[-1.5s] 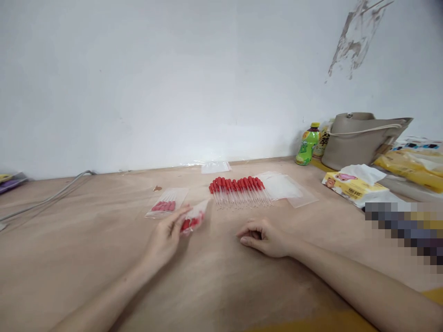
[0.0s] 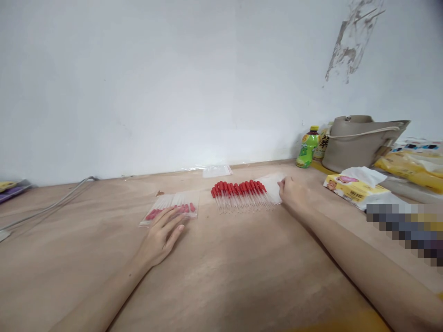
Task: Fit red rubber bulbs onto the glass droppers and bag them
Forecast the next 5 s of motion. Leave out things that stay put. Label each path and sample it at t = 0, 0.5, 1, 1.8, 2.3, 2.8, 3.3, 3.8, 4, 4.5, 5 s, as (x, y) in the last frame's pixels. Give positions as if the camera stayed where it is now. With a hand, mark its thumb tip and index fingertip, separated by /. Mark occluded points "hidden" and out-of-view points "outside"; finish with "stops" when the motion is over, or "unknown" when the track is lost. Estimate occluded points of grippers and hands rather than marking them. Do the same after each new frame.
clear zip bag with red seal line: (305, 194) (209, 259) (218, 260) (226, 246) (228, 244) (229, 244) (228, 247) (228, 246) (227, 246) (225, 247) (230, 243)
glass dropper with red bulb: hidden hidden hidden (260, 212) (244, 235) (235, 244) (235, 246) (232, 249) stops
left hand: (181, 227)/(187, 214) (194, 264)/(209, 241) (210, 275)/(220, 247) (217, 259)/(222, 234) (222, 255)/(224, 228) (221, 255)/(223, 227) (211, 275)/(221, 245) unknown
right hand: (280, 183)/(282, 184) (228, 250)/(221, 255) (245, 189)/(248, 192) (255, 204)/(262, 194) (255, 226)/(253, 225) (245, 242)/(243, 243) (249, 243)/(248, 242) (247, 242)/(248, 247) (249, 237)/(249, 250) (246, 238)/(249, 240) (250, 210)/(250, 210)

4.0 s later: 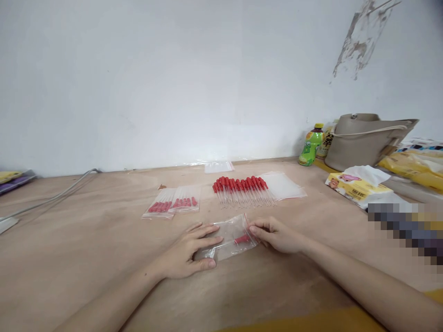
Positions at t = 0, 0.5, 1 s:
right hand: (249, 231)/(249, 243) (247, 232)/(250, 235) (251, 205)/(251, 205)

